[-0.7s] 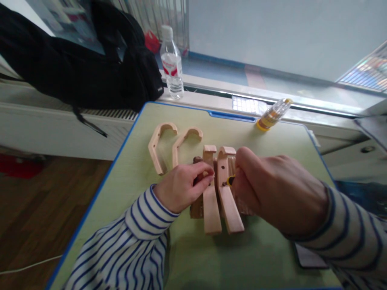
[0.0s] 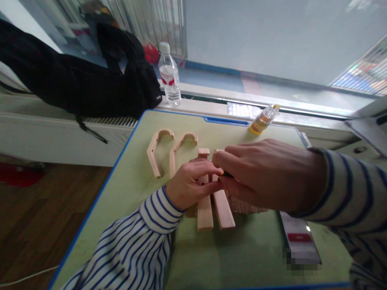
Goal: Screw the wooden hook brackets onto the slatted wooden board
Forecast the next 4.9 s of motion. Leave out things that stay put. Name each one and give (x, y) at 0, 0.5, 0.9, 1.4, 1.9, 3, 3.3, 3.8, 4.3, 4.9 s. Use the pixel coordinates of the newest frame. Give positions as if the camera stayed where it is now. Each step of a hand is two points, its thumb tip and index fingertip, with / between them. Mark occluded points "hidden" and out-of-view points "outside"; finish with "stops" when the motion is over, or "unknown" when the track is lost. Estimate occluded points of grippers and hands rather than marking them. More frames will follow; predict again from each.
yellow and black screwdriver: (226, 174) hidden hidden hidden hidden (227, 176) (234, 170) (232, 171) (236, 168) (231, 171)
left hand: (223, 183)/(223, 175) (225, 185)/(222, 176) (225, 184)/(226, 181) (226, 184)/(226, 185) (231, 187)/(227, 181) (230, 187)/(227, 179) (228, 184)/(229, 184) (227, 183)/(225, 174) (228, 187)/(229, 181) (228, 187)/(226, 178)
right hand: (224, 178)/(226, 175) (223, 179)/(222, 179) (222, 181)/(223, 179) (220, 177)/(223, 173) (229, 186)/(231, 178) (230, 184)/(227, 174) (227, 178)/(234, 175) (227, 180)/(226, 167) (226, 176)/(235, 173) (228, 181)/(222, 168)

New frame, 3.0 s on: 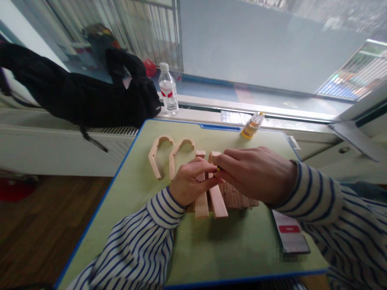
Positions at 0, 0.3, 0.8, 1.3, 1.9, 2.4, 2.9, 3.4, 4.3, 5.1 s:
yellow and black screwdriver: (218, 169) (223, 165) (221, 164) (225, 163) (221, 165) (224, 161) (220, 165) (226, 165) (218, 166) (217, 162)
left hand: (221, 180)/(220, 174) (220, 178)/(221, 179) (219, 177)/(217, 170) (220, 180)/(222, 175) (220, 180)/(218, 173) (219, 178)/(221, 176) (219, 178)/(215, 168) (220, 179)/(221, 175) (219, 179)/(216, 172) (216, 179)/(210, 164)
right hand: (220, 174)/(218, 168) (218, 170)/(224, 169) (217, 170)/(217, 163) (217, 169)/(225, 168) (217, 171)/(214, 163) (216, 165)/(225, 167) (216, 172)/(215, 164) (219, 170)/(227, 171) (217, 167)/(218, 167) (218, 160)/(220, 164)

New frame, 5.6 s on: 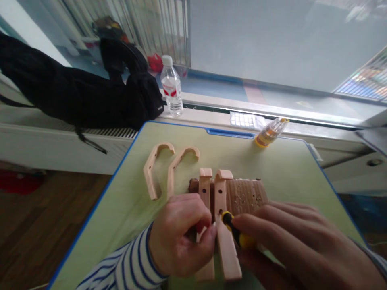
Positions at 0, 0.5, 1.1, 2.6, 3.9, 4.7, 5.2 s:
yellow and black screwdriver: (238, 231) (237, 224) (235, 217) hidden hidden hidden (242, 226)
left hand: (211, 225)/(207, 235) (216, 214)/(223, 202) (231, 220)/(227, 210) (231, 220)/(229, 224) (230, 224)/(228, 217) (233, 223)/(230, 223) (237, 229)/(233, 219)

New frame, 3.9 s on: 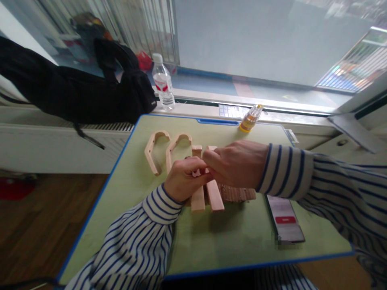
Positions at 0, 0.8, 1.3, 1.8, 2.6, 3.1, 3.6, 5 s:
right hand: (210, 168)/(210, 165) (211, 163)/(214, 162) (212, 175)/(213, 165) (209, 169)/(211, 166) (208, 161)/(211, 159) (213, 168)/(209, 158) (215, 167)/(213, 164) (202, 159)/(204, 157)

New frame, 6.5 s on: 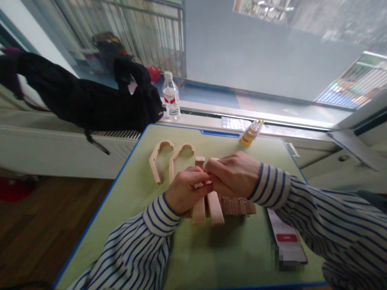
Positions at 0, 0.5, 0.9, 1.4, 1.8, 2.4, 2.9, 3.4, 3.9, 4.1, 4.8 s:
left hand: (213, 185)/(213, 187) (214, 184)/(217, 187) (213, 185)/(213, 186) (213, 184)/(215, 182) (213, 184)/(215, 183) (213, 184)/(214, 181) (213, 185)/(214, 182) (212, 185)/(213, 183) (215, 184)/(217, 184) (213, 184)/(216, 179) (213, 185)/(214, 183)
right hand: (207, 183)/(211, 177) (212, 173)/(212, 170) (211, 170)/(214, 168) (209, 182)/(213, 177) (208, 179)/(213, 175) (207, 176)/(213, 173) (210, 184)/(208, 174) (204, 182)/(208, 176) (212, 177)/(213, 174) (211, 178)/(212, 174) (207, 184)/(210, 177)

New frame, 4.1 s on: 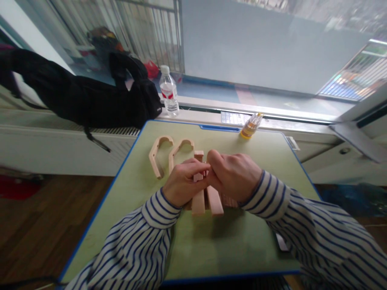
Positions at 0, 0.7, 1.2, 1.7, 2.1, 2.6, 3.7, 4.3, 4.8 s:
yellow and black screwdriver: hidden hidden hidden (220, 169) (217, 170) (214, 170) (241, 173) (276, 206) (257, 201)
left hand: (212, 178)/(214, 172) (212, 179)/(213, 177) (215, 178)/(217, 178) (214, 179)/(216, 172) (213, 179)/(216, 173) (211, 177)/(215, 176) (195, 193)/(196, 176) (196, 216)/(207, 202) (190, 215)/(204, 204)
right hand: (208, 171)/(210, 168) (205, 177)/(208, 170) (211, 172)/(212, 167) (210, 177)/(212, 167) (205, 176)/(210, 168) (206, 172)/(211, 167) (243, 178)/(240, 172) (279, 218)/(278, 207) (262, 215)/(259, 203)

